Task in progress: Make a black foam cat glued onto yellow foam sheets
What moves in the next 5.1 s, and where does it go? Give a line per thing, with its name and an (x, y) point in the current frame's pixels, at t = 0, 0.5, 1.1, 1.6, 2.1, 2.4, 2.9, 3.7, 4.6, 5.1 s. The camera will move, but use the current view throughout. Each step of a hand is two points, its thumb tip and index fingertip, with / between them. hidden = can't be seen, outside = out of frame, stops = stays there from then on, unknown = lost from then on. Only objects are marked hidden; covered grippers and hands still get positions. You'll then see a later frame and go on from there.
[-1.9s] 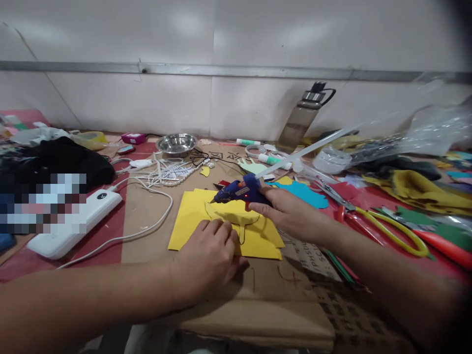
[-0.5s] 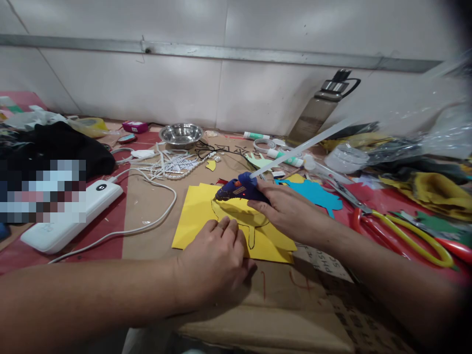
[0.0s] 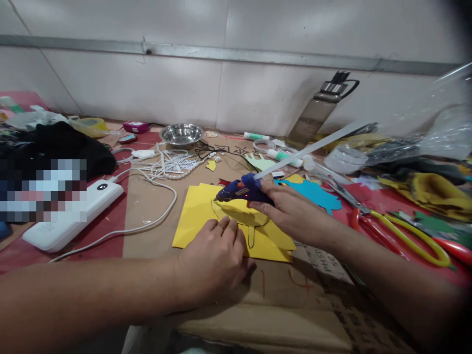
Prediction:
blue hot glue gun: (242, 188) (253, 189) (252, 189) (255, 191) (253, 183) (243, 187) stops
left hand: (252, 260)/(239, 239) (268, 165)/(253, 174) (304, 162)/(302, 160) (299, 162)/(295, 165) (287, 228)/(257, 228) (267, 277)/(246, 259) (266, 276)/(246, 259) (265, 273)/(246, 260) stops
right hand: (251, 200)/(245, 190) (250, 202)/(244, 193) (257, 199)/(259, 200) (258, 199)/(261, 201) (254, 199)/(252, 200) (250, 199)/(247, 195) (248, 197)/(244, 190) (249, 196)/(243, 192) (254, 201)/(249, 193) (252, 199)/(246, 195)

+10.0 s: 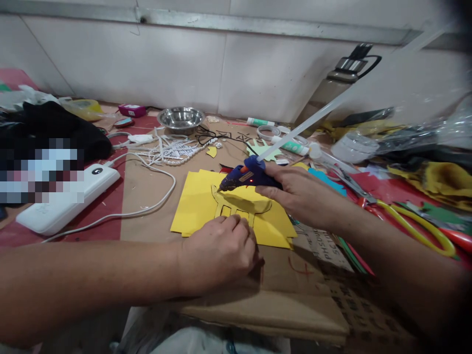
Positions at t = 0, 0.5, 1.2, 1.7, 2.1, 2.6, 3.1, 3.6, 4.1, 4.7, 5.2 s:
blue hot glue gun: (246, 173) (247, 172) (246, 172) (250, 179) (249, 177) (249, 175) (246, 171) (243, 168) (243, 166) (247, 164) (268, 153)
left hand: (260, 257)/(245, 244) (261, 259)/(245, 245) (260, 258)/(245, 245) (261, 258)/(247, 242) (262, 259)/(246, 243) (261, 258)/(245, 244) (260, 257)/(245, 244) (260, 257)/(246, 246) (260, 256)/(247, 245) (261, 257)/(247, 243) (243, 245)/(241, 241)
right hand: (255, 185)/(247, 177) (254, 182)/(246, 174) (253, 185)/(246, 177) (259, 192)/(249, 182) (257, 190)/(248, 179) (257, 187)/(249, 178) (253, 182)/(250, 181) (248, 179)/(245, 176) (248, 177)/(245, 174) (255, 175)/(253, 180) unknown

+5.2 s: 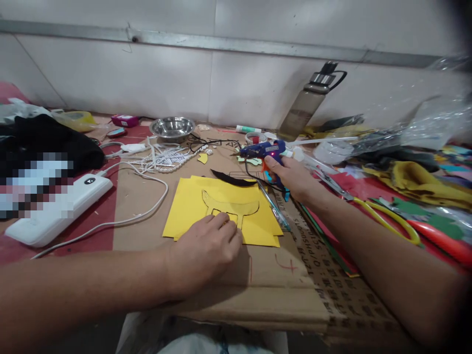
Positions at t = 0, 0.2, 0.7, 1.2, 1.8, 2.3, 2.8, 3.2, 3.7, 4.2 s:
blue hot glue gun: (254, 159) (260, 156) (253, 166) (257, 167) (258, 168) (270, 146) (269, 145) (267, 144) (273, 158) (279, 164)
left hand: (233, 246)/(232, 243) (232, 241)/(228, 238) (219, 240)/(216, 237) (219, 238)/(213, 237) (206, 201)/(197, 207) (209, 201)/(202, 206) (210, 203)/(201, 210) (226, 156)/(229, 134) (221, 153)/(224, 150) (210, 176)/(213, 182)

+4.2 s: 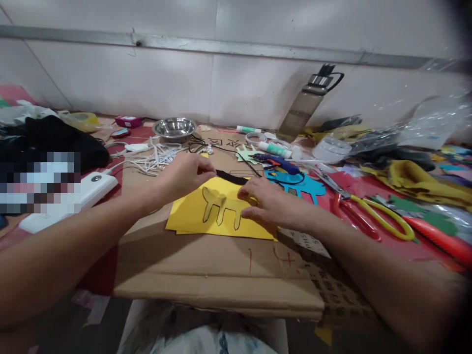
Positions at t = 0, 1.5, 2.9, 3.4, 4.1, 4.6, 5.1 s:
black foam cat body with legs: (231, 179) (217, 171) (224, 172) (224, 188) (223, 203) stops
left hand: (212, 174)/(215, 180) (223, 152)/(215, 152) (223, 151)/(211, 157) (212, 178)/(201, 178) (208, 199)/(204, 208) (208, 201)/(202, 209) (207, 203)/(201, 204)
right hand: (241, 210)/(240, 201) (246, 181)/(246, 183) (238, 184)/(250, 194) (240, 196)/(256, 200) (244, 200)/(256, 207) (245, 202)/(252, 211) (244, 202)/(252, 210)

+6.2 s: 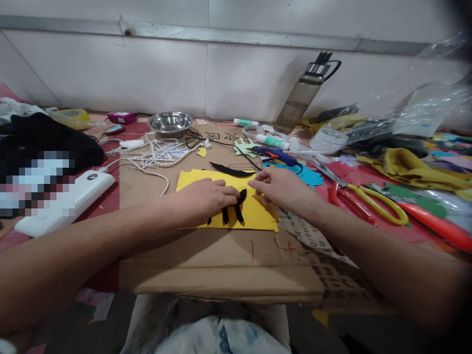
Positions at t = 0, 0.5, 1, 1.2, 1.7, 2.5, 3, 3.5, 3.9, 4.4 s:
black foam cat body with legs: (231, 204) (230, 204) (232, 201) (232, 202) (217, 201) stops
left hand: (219, 205)/(237, 206) (219, 211)/(236, 208) (218, 205)/(234, 203) (218, 206)/(234, 209) (198, 164)/(206, 163) (178, 153)/(180, 149) (182, 155)/(185, 151) (191, 159)/(194, 157) (202, 172)/(204, 172) (222, 201)/(222, 204)
right hand: (248, 183)/(253, 188) (259, 192)/(249, 180) (250, 193)/(246, 182) (244, 195)/(245, 178) (231, 169)/(231, 156) (184, 185)/(188, 162) (207, 171)/(211, 149) (219, 155)/(222, 133) (217, 158)/(219, 141) (225, 160)/(229, 140)

